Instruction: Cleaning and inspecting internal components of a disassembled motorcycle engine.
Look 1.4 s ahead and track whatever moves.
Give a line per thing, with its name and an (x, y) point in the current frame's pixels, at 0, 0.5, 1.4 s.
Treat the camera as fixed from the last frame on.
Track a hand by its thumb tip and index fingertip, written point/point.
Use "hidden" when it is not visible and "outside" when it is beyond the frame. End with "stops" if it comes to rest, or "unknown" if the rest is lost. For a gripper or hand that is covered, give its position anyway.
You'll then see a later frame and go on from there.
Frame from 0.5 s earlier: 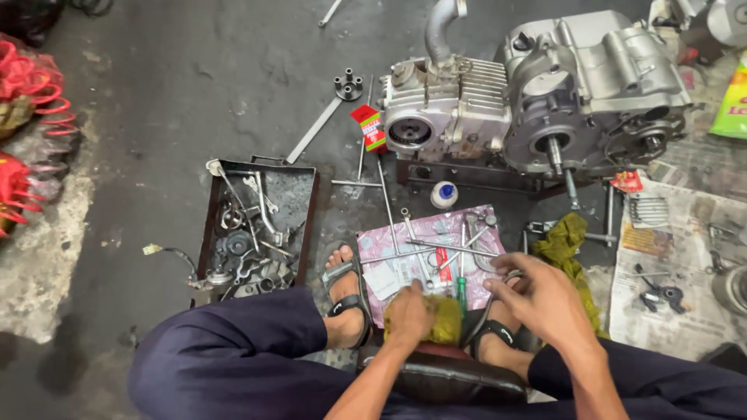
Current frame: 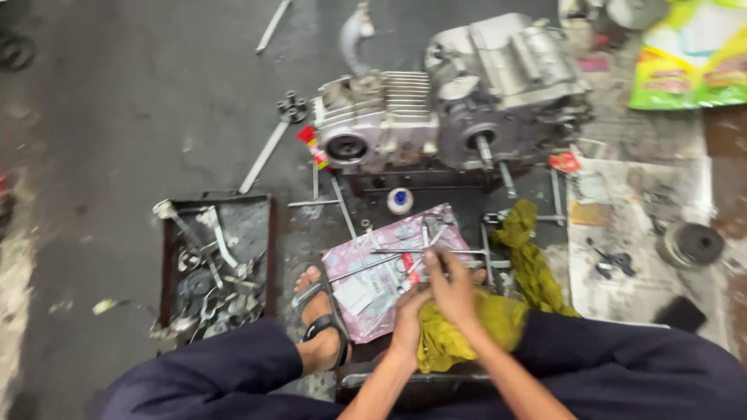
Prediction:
yellow cleaning rag: (467, 330) (426, 303) (425, 313)
left hand: (430, 290)/(438, 285) (403, 288)/(420, 276) (450, 322)/(420, 294)
right hand: (430, 256)/(427, 256) (424, 297)/(416, 272) (576, 270)/(585, 203)

